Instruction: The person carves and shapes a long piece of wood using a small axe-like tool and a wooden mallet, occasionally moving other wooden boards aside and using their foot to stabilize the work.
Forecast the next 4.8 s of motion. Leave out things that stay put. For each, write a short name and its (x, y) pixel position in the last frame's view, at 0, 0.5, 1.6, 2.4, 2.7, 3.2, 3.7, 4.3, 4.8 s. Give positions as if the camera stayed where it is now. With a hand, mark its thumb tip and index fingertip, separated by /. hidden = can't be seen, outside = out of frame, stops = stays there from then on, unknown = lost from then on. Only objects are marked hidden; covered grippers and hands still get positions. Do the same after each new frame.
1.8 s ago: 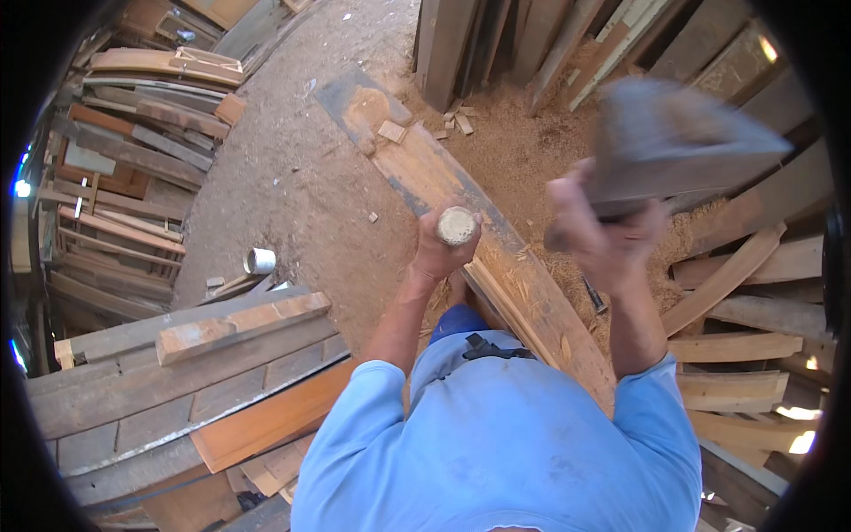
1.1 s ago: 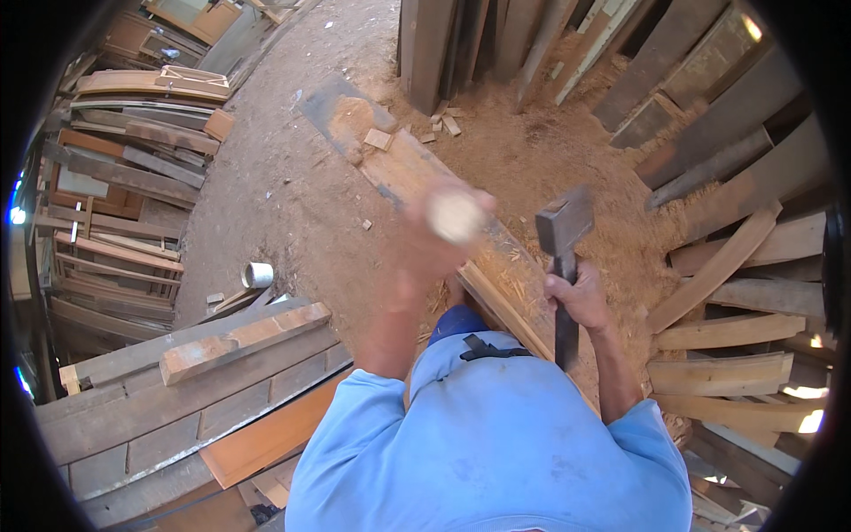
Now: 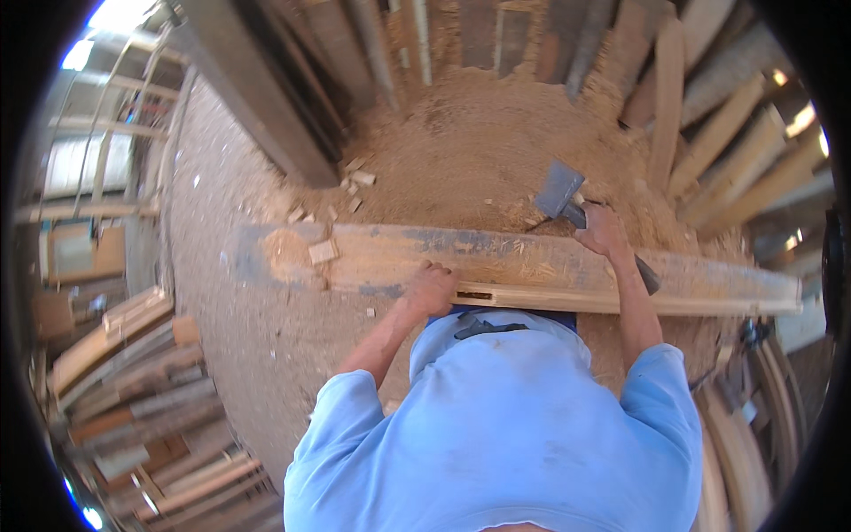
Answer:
small axe with dark handle: (572, 209) (583, 313) (581, 389) (529, 362) (531, 359) (539, 363) (588, 390) (632, 396) (659, 379)
long narrow chisel: (566, 210) (534, 187) stops
long pale mortised plank: (565, 299) (528, 311) (571, 346) (603, 360) (609, 365) (623, 362) (634, 371) (683, 338) (746, 346)
left hand: (448, 295)/(451, 279) (462, 305)/(468, 279) (450, 319)/(450, 328) (452, 321)/(463, 324) (452, 318)/(462, 322) (453, 307)/(454, 316) (439, 334)/(456, 304) (463, 311)/(467, 263) (590, 314)/(620, 272)
right hand: (581, 229)/(584, 214) (562, 317)/(577, 311) (563, 380)/(573, 382) (513, 367)/(526, 371) (517, 360)/(529, 366) (523, 357)/(534, 363) (559, 380)/(555, 385) (606, 383)/(599, 386) (640, 367)/(630, 368)

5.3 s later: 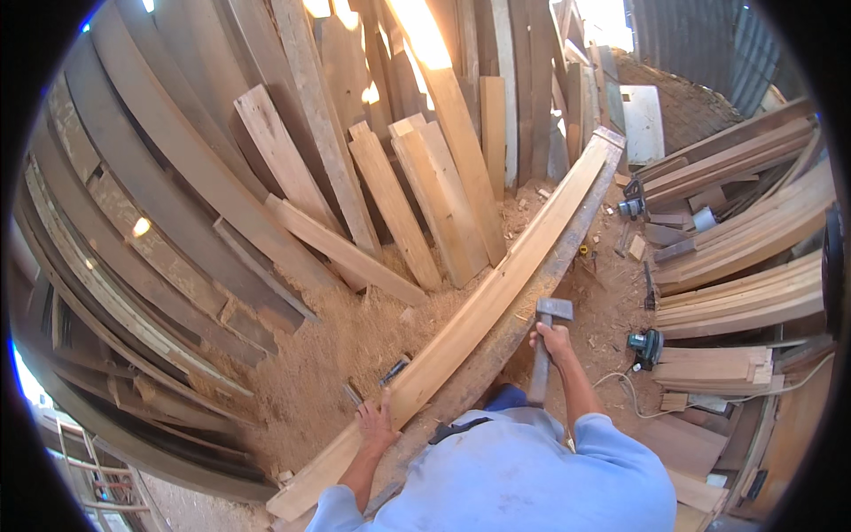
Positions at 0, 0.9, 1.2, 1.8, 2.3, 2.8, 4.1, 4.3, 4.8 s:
small axe with dark handle: (547, 323) (526, 321) stops
long pale mortised plank: (465, 326) (459, 350) (410, 315) (223, 207) (176, 154) (248, 142) (284, 118) stops
long pale mortised plank: (452, 113) (452, 113) (452, 113) (452, 113) (452, 113) (452, 113) (449, 104) (450, 91) (289, 201)
left hand: (400, 435)/(385, 391) (403, 437)/(392, 429) (308, 437)/(303, 425) (58, 400)/(38, 373) unknown
right hand: (536, 327)/(534, 334) (528, 290)/(522, 282) (501, 269)/(492, 252) (355, 304)/(327, 259) (264, 274)/(248, 236) (273, 202)/(272, 186) (446, 86)/(446, 90) (454, 94)/(454, 93) (451, 223)/(443, 202)

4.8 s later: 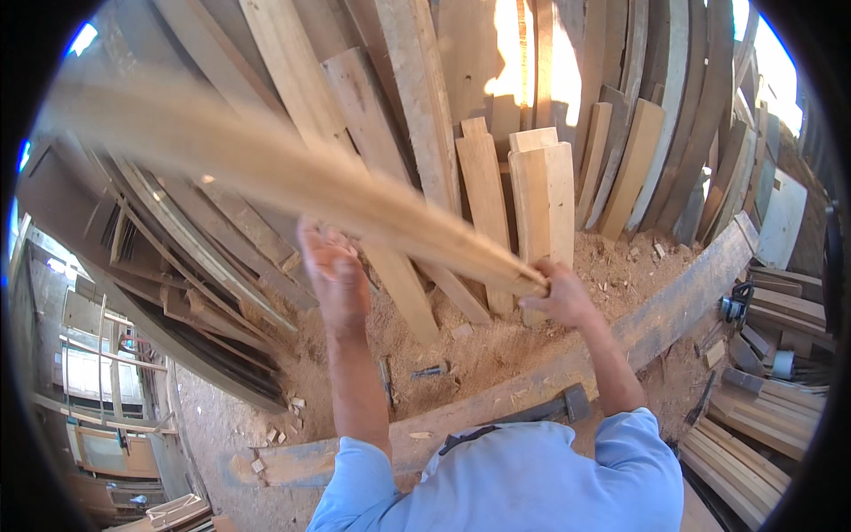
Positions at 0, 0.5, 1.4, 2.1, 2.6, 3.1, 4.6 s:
small axe with dark handle: (558, 406) (558, 406) (558, 406) (560, 398) (583, 426) (623, 376) (596, 395)
long pale mortised plank: (359, 199) (330, 436) (446, 418) (474, 404) (502, 423) (488, 417) (536, 415)
left hand: (334, 252)/(315, 210) (274, 454)/(287, 429) (423, 442)/(405, 417) (419, 432)/(431, 417) (426, 452)/(439, 437) (492, 432)/(501, 408) (438, 376)/(436, 364)
right hand: (525, 301)/(530, 267) (471, 401)/(461, 377) (530, 391)/(527, 384) (537, 401)/(561, 410) (562, 420)/(557, 426) (608, 370)/(606, 374) (569, 399)/(590, 408)

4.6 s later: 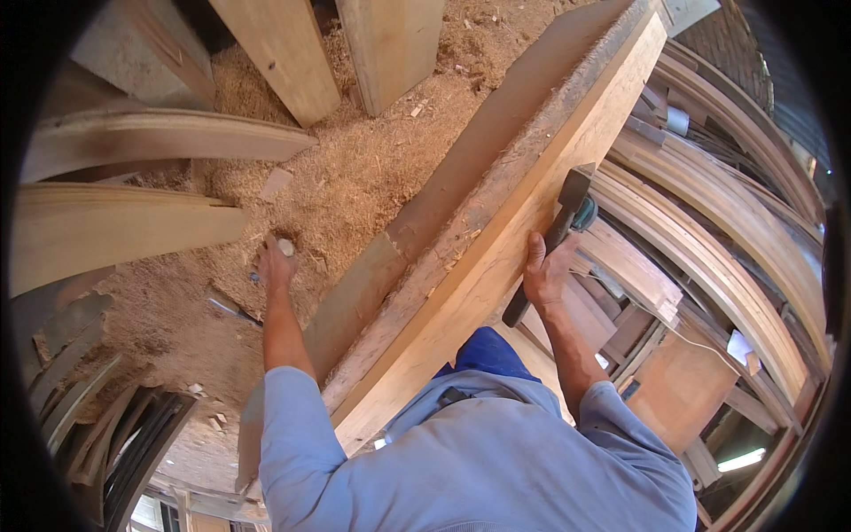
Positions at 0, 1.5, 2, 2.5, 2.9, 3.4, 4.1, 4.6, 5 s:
small axe with dark handle: (565, 213) (676, 197) (731, 187) (749, 192) (730, 151) (733, 145) (733, 144) (746, 148) (770, 168)
chisel with pale-topped handle: (282, 249) (602, 46) (604, 48) (595, 25) (695, 39) (699, 52) (691, 36) (703, 52) (701, 52)
long pale mortised plank: (485, 266) (653, 76) (667, 64) (675, 56) stops
left hand: (289, 256)/(275, 241) (604, 56)/(615, 26) (609, 69)/(608, 24) (600, 36)/(602, 21) (694, 55)/(691, 51) (698, 64)/(697, 60) (694, 51)/(688, 45) (702, 64)/(701, 57) (701, 66)/(699, 57)
right hand: (533, 233)/(556, 228) (666, 205)/(657, 212) (721, 192)/(711, 196) (744, 164)/(742, 166) (724, 122)/(718, 121) (726, 118)/(719, 122) (726, 121)/(717, 124) (737, 123)/(730, 125) (760, 137)/(757, 140)

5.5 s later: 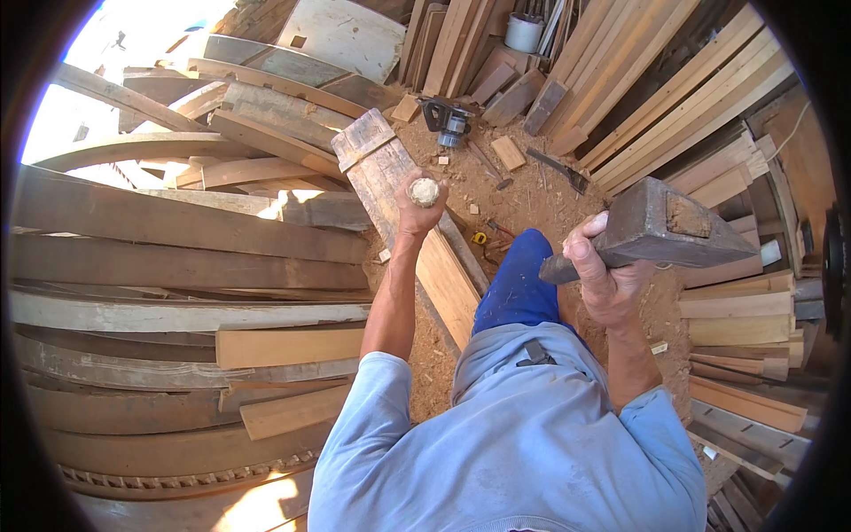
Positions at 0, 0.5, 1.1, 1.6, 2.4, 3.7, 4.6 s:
small axe with dark handle: (649, 233) (507, 193) (449, 194) (467, 191) (468, 230) (593, 180) (492, 180)
chisel with pale-topped handle: (424, 192) (429, 212) (426, 224) (415, 219) (437, 245) (433, 193) (419, 196)
left hand: (445, 183)/(433, 183) (453, 212)/(446, 200) (448, 218)/(439, 199) (442, 202)/(427, 183) (463, 235)/(463, 217) (450, 190)/(442, 190) (442, 187)/(435, 176)
right hand: (574, 245)/(586, 230) (471, 210)/(476, 197) (469, 220)/(472, 207) (465, 227)/(468, 210) (493, 245)/(498, 232) (547, 217)/(548, 210) (482, 222)/(485, 207)

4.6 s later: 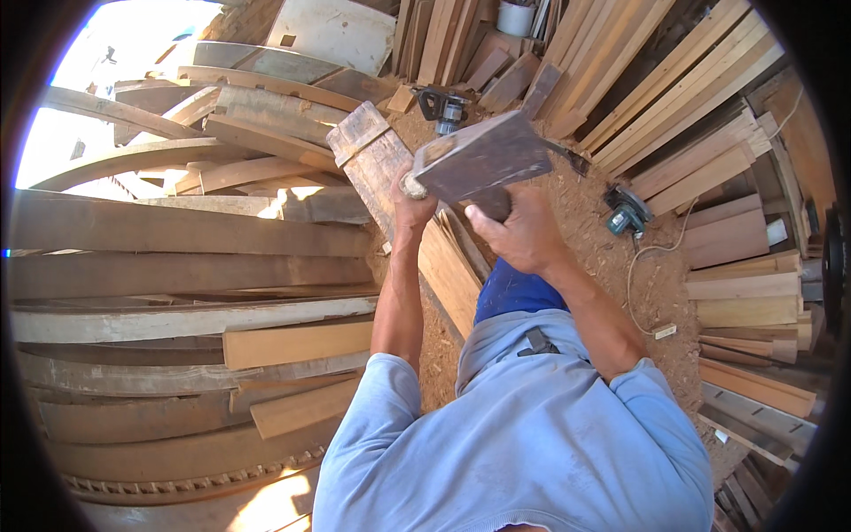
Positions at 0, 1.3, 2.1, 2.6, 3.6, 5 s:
small axe with dark handle: (483, 166) (466, 176) (533, 151) (509, 160) (558, 162) (606, 164)
chisel with pale-topped handle: (414, 186) (445, 196) (422, 177) (449, 190) (452, 196) (441, 192)
left hand: (436, 176)/(428, 165) (461, 182)/(457, 164) (440, 175)/(433, 174) (465, 186)/(460, 172) (469, 196)/(464, 188) (462, 191)/(452, 192)
right hand: (474, 209)/(477, 194) (491, 193)/(495, 187) (516, 203)/(520, 189) (495, 192)/(501, 186) (522, 192)/(524, 184) (569, 214)/(574, 206)

